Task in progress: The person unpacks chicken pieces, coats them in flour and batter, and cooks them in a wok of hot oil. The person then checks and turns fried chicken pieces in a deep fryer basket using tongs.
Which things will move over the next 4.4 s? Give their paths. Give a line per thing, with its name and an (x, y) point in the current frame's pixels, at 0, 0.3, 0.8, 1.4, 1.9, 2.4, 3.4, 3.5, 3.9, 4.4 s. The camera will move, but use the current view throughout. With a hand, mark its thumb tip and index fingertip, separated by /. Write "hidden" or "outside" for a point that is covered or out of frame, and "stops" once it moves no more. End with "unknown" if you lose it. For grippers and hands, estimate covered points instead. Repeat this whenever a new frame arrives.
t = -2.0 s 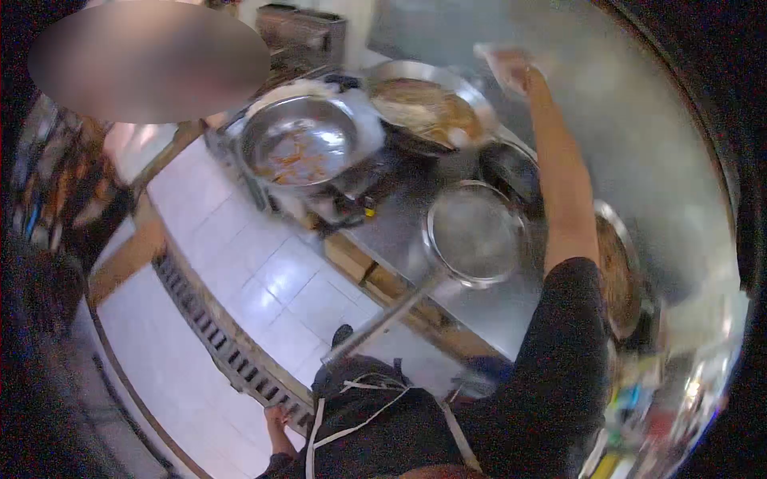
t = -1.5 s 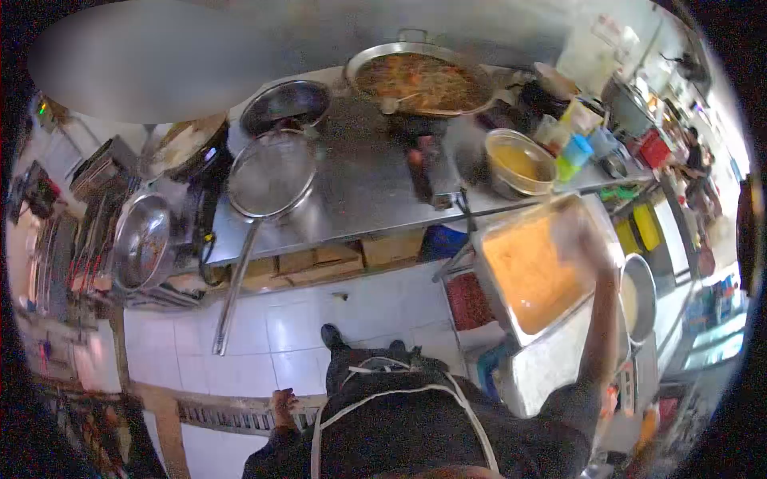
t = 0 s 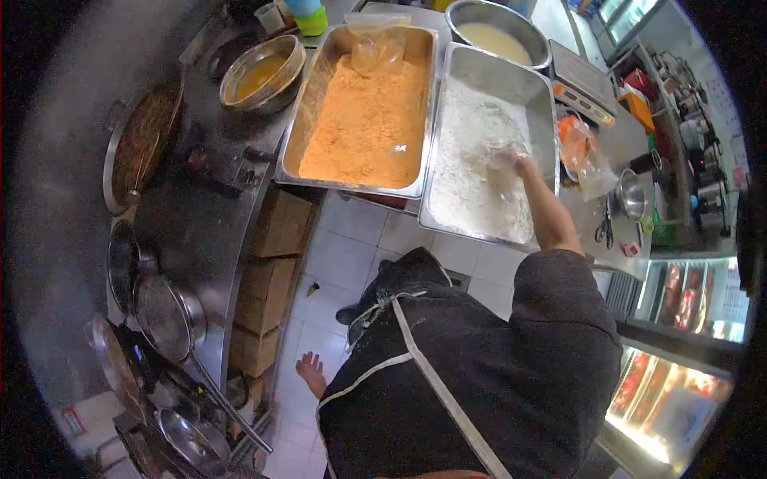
flour-coated chicken piece: (497, 162) (489, 138) (485, 109) (89, 366) (131, 403) hidden hidden hidden hidden hidden
clear plastic glove: (513, 160) (501, 144) (497, 120) (80, 354) (119, 400) (50, 361) (516, 232) (523, 245) (566, 172) (622, 154)
left hand: (299, 358)/(305, 352) (326, 391)/(329, 384) (362, 390)/(362, 388) (379, 419)/(379, 417) (440, 387)/(444, 384) (363, 425)/(364, 421) (511, 246)/(506, 244) (516, 230)/(509, 228) (536, 132)/(533, 135) (625, 150)/(620, 135)
right hand: (500, 144)/(494, 147) (490, 137)/(483, 136) (480, 105)/(479, 102) (85, 373)/(84, 365) (119, 410)/(119, 407) unknown

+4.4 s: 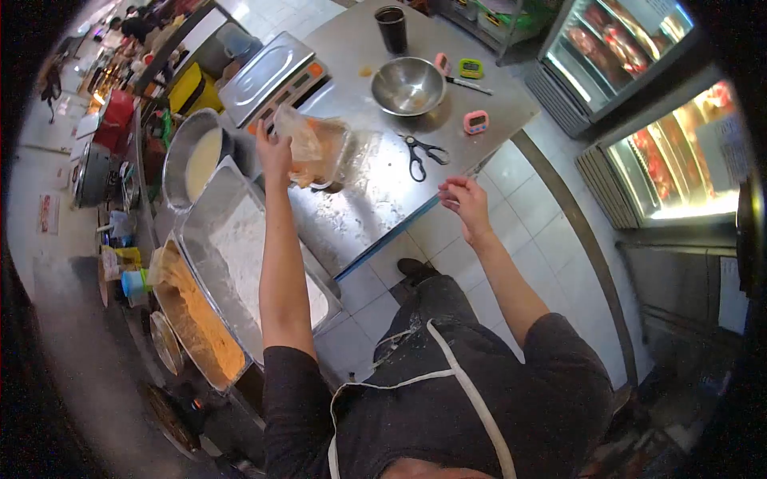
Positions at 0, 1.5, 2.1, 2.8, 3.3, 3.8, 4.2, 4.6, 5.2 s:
left hand: (288, 131)/(273, 125) (488, 368)/(484, 369) (567, 367)/(569, 360) (567, 415)/(564, 414) (566, 432)/(564, 428) outside outside outside outside
right hand: (451, 186)/(447, 181) (508, 129)/(500, 124) (488, 220)/(483, 213) (511, 380)/(511, 376) (469, 477)/(468, 475) (456, 461)/(455, 460) outside outside outside

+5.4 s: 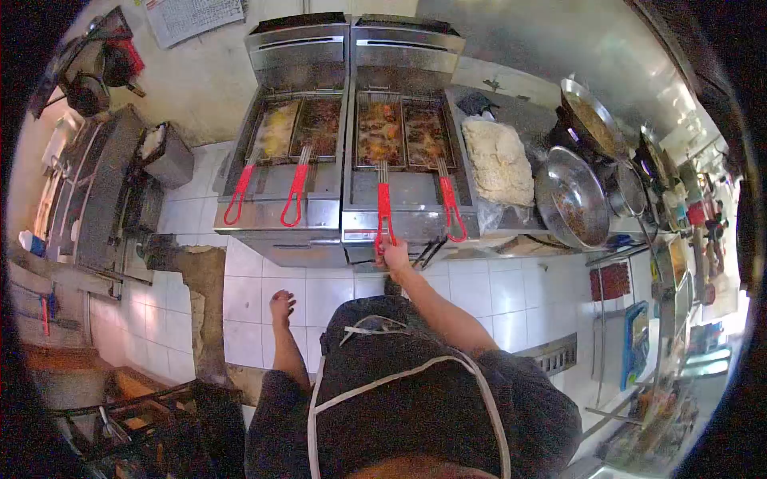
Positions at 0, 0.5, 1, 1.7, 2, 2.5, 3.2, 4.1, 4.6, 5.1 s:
left hand: (285, 292)/(286, 291) (311, 353)/(313, 353) (359, 230)/(383, 240) (383, 248)/(389, 254) (323, 328)/(321, 326) (330, 337)/(331, 336) (474, 336)/(472, 335) (605, 412)/(604, 409) (590, 387)/(588, 387) (622, 387)/(620, 387)
right hand: (381, 239)/(377, 240) (391, 233)/(389, 237) (447, 234)/(461, 204) (441, 243)/(458, 219) (466, 306)/(466, 305) (456, 349)/(459, 343) (500, 458)/(498, 458) (526, 457)/(522, 456) (556, 471)/(554, 470) (602, 446)/(599, 446)

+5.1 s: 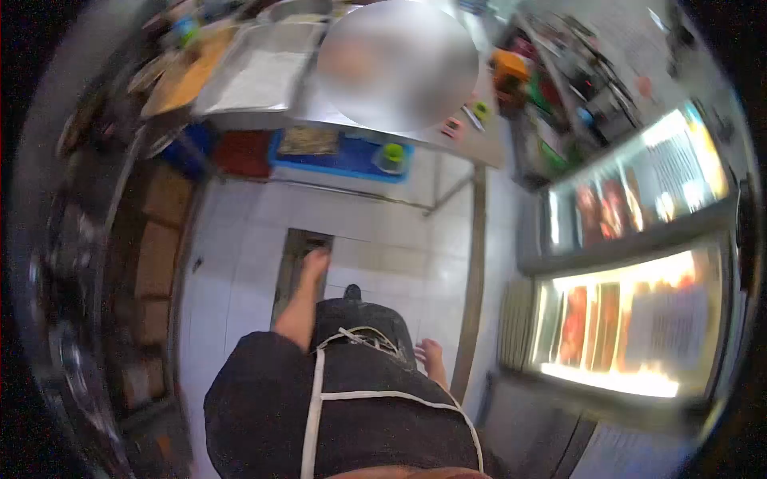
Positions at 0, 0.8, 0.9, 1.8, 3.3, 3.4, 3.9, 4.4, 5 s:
left hand: (324, 261)/(325, 262) (268, 339)/(271, 345) (252, 333)/(259, 337) (143, 122)/(148, 124) (130, 129)/(137, 125) (130, 129)/(137, 125) (130, 131)/(139, 128) (148, 173)/(152, 174) (153, 256)/(156, 255)
right hand: (424, 341)/(423, 340) (349, 188)/(350, 192) (302, 181)/(305, 185) (303, 180)/(311, 186) (253, 197)/(256, 192) (248, 192)/(252, 189) (244, 185)/(249, 187) (252, 172)/(255, 177) (239, 152)/(242, 154)

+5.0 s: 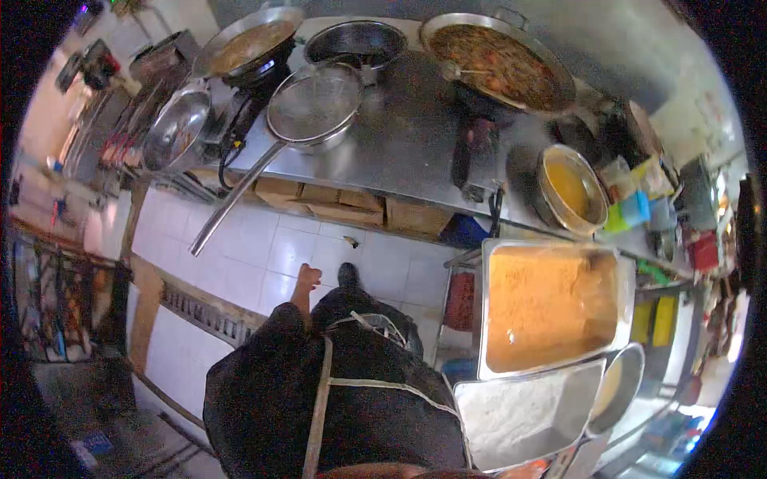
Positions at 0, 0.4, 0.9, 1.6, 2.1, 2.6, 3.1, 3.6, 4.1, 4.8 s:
long-handled metal spatula: (363, 66) (363, 66) (349, 43) (436, 16) (491, 33) (477, 10) (462, 45) (494, 60) (510, 46) (589, 74)
left hand: (316, 269)/(319, 272) (293, 254)/(296, 253) (263, 294)/(266, 294) (269, 247)/(271, 246) (287, 249)/(291, 250) (285, 267)/(288, 267) (286, 247)/(289, 249) (287, 258)/(288, 259) (288, 237)/(290, 238) (290, 248)/(292, 249)
right hand: (444, 369)/(442, 370) (353, 163)/(355, 164) (315, 41)/(315, 46) (414, 28)/(411, 35) outside outside (416, 5)/(412, 3) (450, 61)/(458, 59) (508, 22)/(509, 27) (592, 11)/(589, 6)

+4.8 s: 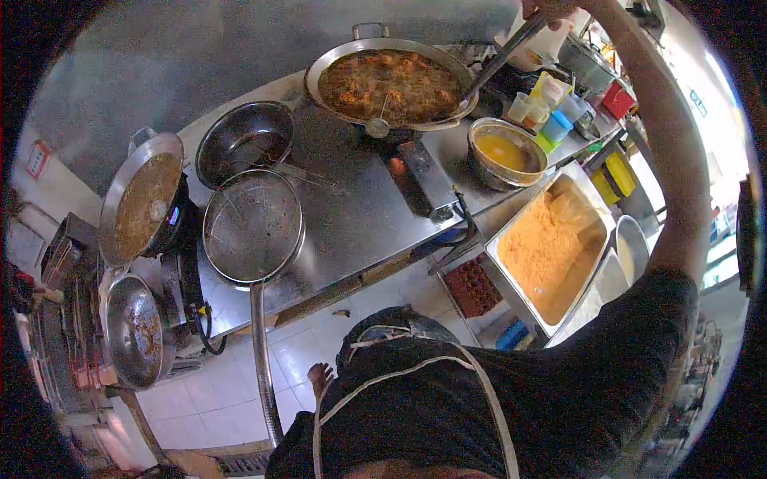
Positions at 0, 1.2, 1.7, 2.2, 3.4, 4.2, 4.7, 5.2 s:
long-handled metal spatula: (497, 62) (449, 102) (431, 103) (439, 85) (254, 142) (265, 154) stops
left hand: (319, 363)/(321, 362) (321, 364)/(322, 362) (327, 369)/(328, 367) (317, 372)/(319, 371) (310, 390)/(310, 386) (316, 406)/(310, 403) (305, 458)/(306, 456) outside/(264, 478)
right hand: (531, 30)/(517, 19) (484, 114)/(470, 98) (473, 114)/(475, 106) (485, 91)/(475, 83) (261, 153)/(257, 165) (352, 300)/(359, 304) (350, 379)/(350, 383) (363, 352)/(369, 353)

